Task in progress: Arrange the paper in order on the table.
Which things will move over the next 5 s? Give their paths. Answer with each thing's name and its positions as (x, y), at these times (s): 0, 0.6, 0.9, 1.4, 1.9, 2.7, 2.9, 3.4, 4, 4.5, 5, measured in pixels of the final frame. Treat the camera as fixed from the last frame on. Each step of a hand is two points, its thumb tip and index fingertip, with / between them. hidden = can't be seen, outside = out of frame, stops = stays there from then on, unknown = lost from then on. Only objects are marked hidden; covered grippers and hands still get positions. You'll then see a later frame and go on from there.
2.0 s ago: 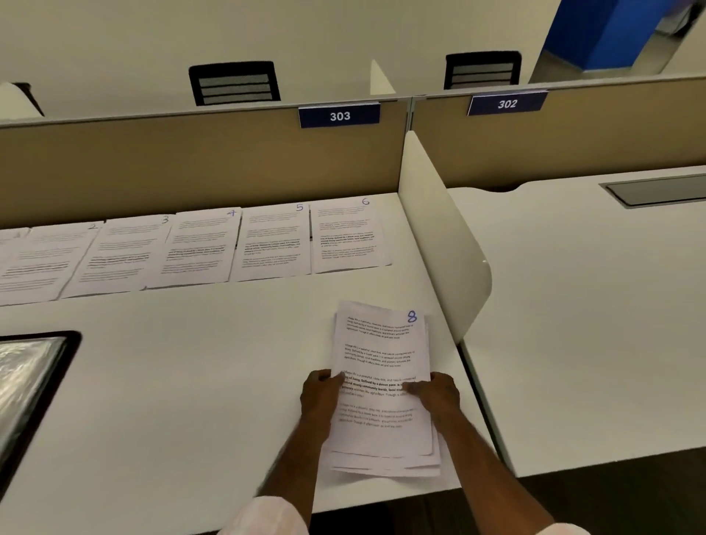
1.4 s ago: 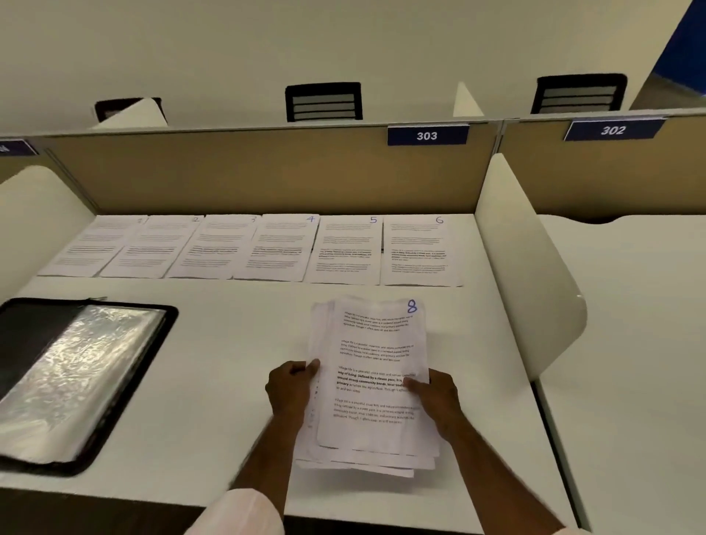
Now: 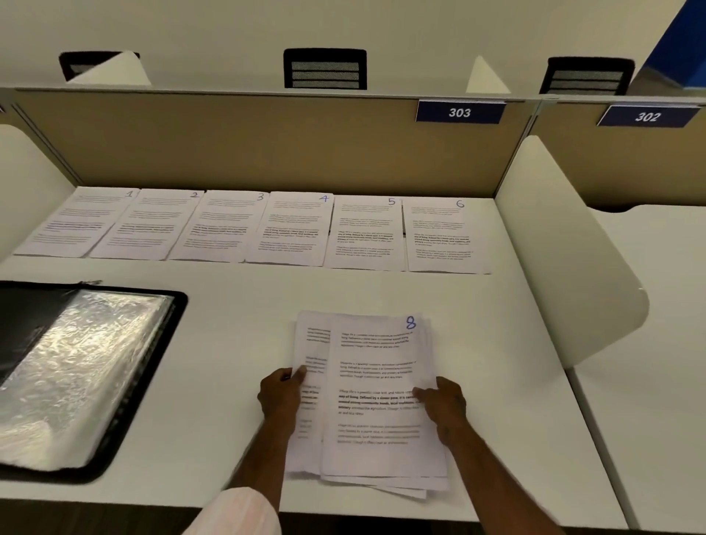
printed sheet numbered 8: (377, 390) (404, 375) (425, 383) (458, 390) (489, 389) stops
printed sheet numbered 7: (309, 392) (285, 387) (285, 387) (285, 387) (295, 384) (298, 386) (299, 386) (299, 387) (278, 393) (212, 384) (207, 383)
printed sheet numbered 9: hidden hidden (428, 468) (461, 479) hidden hidden hidden (500, 481) stops
printed sheet numbered 10: hidden (334, 399) (350, 395) (373, 395) (402, 399) stops
left hand: (304, 367)/(302, 377) (336, 357)/(338, 363) (335, 373)/(337, 383) (358, 371)/(349, 370) (314, 377)/(277, 370) (322, 387)/(281, 372) (316, 383)/(276, 370) (286, 391)/(242, 381) (240, 386)/(225, 371) (163, 375)/(160, 373) (160, 372)/(151, 373)
right hand: (414, 390)/(432, 380) (434, 385)/(435, 377) (460, 389)/(462, 391) (501, 394)/(511, 387) (396, 396)/(407, 356) (424, 420)/(433, 377) (408, 405)/(419, 371) (321, 403)/(344, 370) (300, 381)/(317, 391) (246, 372)/(253, 386) (239, 377)/(256, 382)

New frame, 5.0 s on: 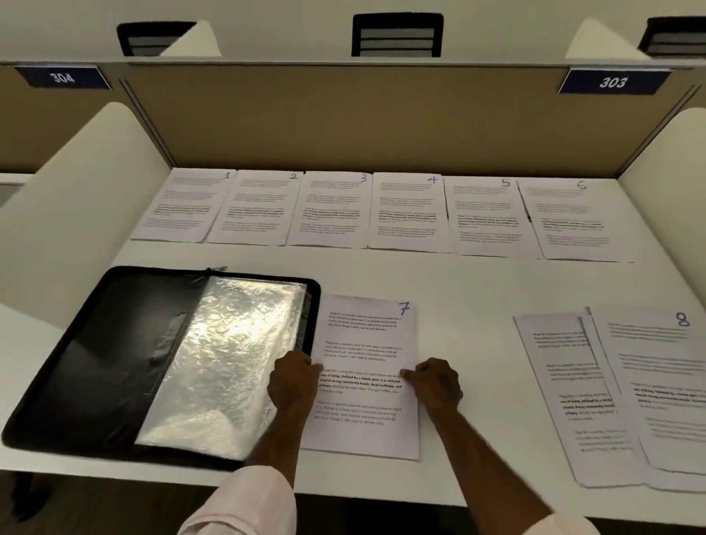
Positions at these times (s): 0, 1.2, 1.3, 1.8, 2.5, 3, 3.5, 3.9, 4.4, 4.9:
printed sheet numbered 8: (662, 386) (662, 386) (662, 386) (662, 386) (682, 392) (598, 367) (482, 382) (477, 383) stops
left hand: (322, 363)/(311, 363) (636, 379)/(582, 326) (654, 384)/(603, 331) (681, 387)/(617, 360) (665, 390)/(614, 370) (553, 354)/(538, 358) (436, 370)/(424, 375) (434, 371)/(420, 376) (470, 359)/(455, 354) (653, 394)/(592, 377)
right hand: (400, 369)/(416, 374) (694, 393)/outside outside outside outside (643, 361)/(646, 370) (523, 374)/(537, 388) (517, 381)/(533, 391) (578, 368)/(586, 378) outside

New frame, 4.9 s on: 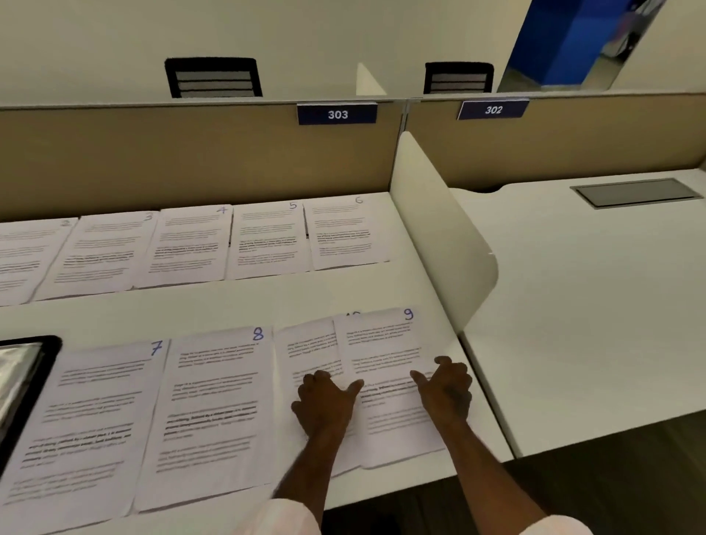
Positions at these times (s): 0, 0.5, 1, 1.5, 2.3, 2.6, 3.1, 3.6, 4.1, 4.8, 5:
printed sheet numbered 9: (394, 384) (399, 380) (394, 376) (314, 371) (300, 389) (331, 386) (331, 387) (326, 387) stops
printed sheet numbered 10: (309, 370) (309, 370) (309, 370) (388, 380) (396, 353) (428, 330) (441, 315) (427, 325) (425, 371) stops
left hand: (360, 378)/(326, 375) (385, 385)/(345, 380) (375, 379)/(347, 369) (275, 381)/(263, 370) (257, 397)/(247, 386) (293, 394)/(275, 386) (294, 391)/(272, 386) (308, 387)/(281, 378) (353, 405)/(326, 377) stops
right hand: (414, 371)/(437, 361) (418, 381)/(441, 364) (420, 356)/(424, 354) (375, 358)/(394, 348) (430, 348)/(431, 350) (467, 327)/(470, 327) (475, 314)/(478, 317) (455, 324)/(455, 318) (455, 359)/(454, 355) (449, 354)/(454, 353) (451, 354)/(455, 353)

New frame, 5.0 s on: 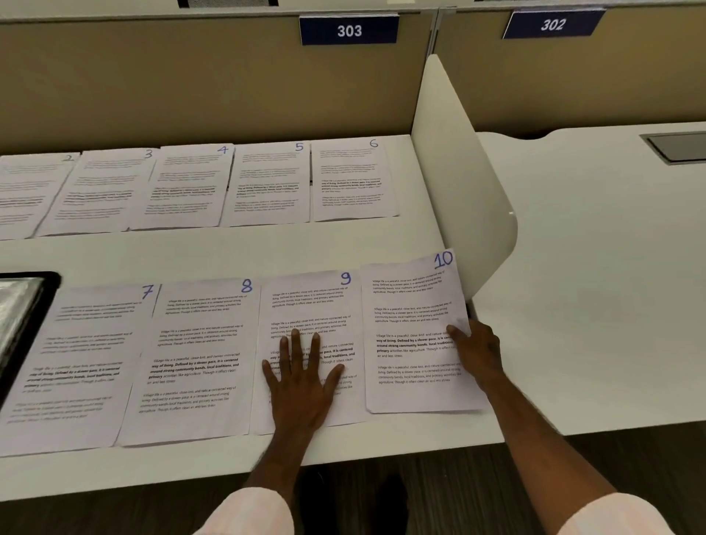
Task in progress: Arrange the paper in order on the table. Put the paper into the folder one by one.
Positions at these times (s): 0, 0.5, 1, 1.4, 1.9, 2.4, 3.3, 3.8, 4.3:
left hand: (337, 369)/(311, 337) (336, 369)/(311, 338) (337, 368)/(311, 337) (337, 368)/(311, 338) (337, 367)/(309, 336) (338, 356)/(305, 315) (13, 402)/outside outside outside
right hand: (451, 325)/(457, 323) (450, 325)/(454, 321) (448, 323)/(455, 319) (445, 328)/(461, 328) (441, 322)/(464, 313) (390, 340)/(406, 308) (123, 378)/(166, 327) outside outside

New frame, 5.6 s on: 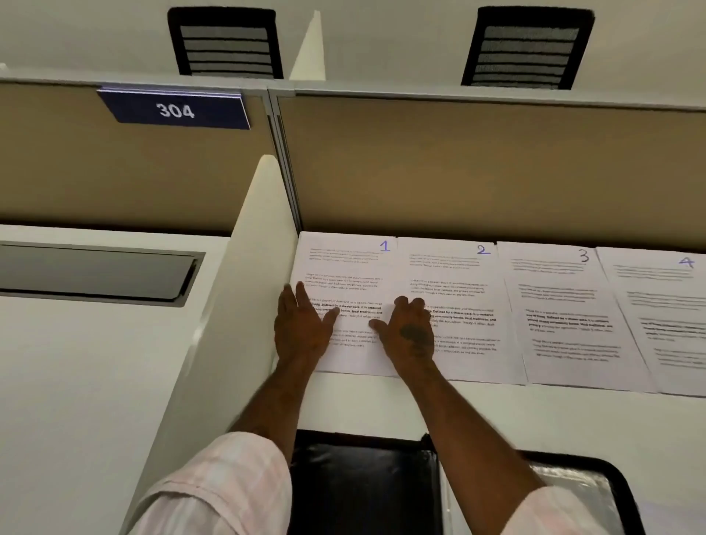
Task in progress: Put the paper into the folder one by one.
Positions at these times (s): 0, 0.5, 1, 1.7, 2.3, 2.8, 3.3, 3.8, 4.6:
printed sheet numbered 1: (346, 303) (342, 301) (381, 370) outside outside outside outside outside outside
left hand: (336, 307)/(296, 283) (330, 311)/(290, 283) (336, 366)/(334, 392) outside outside outside outside outside outside
right hand: (372, 319)/(399, 301) (373, 310)/(396, 298) (425, 370)/(442, 355) outside outside outside outside outside outside

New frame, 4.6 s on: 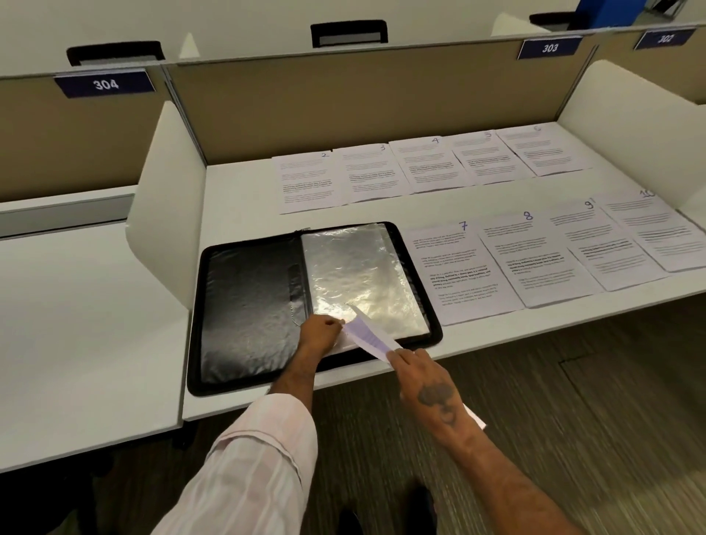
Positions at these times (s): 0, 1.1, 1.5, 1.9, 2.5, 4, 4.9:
printed sheet numbered 1: (395, 355) (377, 369) (373, 368) (373, 356) (366, 334) (357, 297) (357, 285)
left hand: (337, 323)/(339, 325) (346, 325)/(343, 325) (351, 336)/(349, 337) (343, 344)/(341, 339) (337, 348)/(335, 351) (344, 349)/(343, 325) (364, 337)/(349, 314)
right hand: (400, 391)/(391, 369) (375, 332)/(378, 323) (389, 341)/(394, 339) (398, 334)/(417, 330) (404, 370)/(402, 357) (395, 328)/(418, 315) (393, 324)/(399, 323)

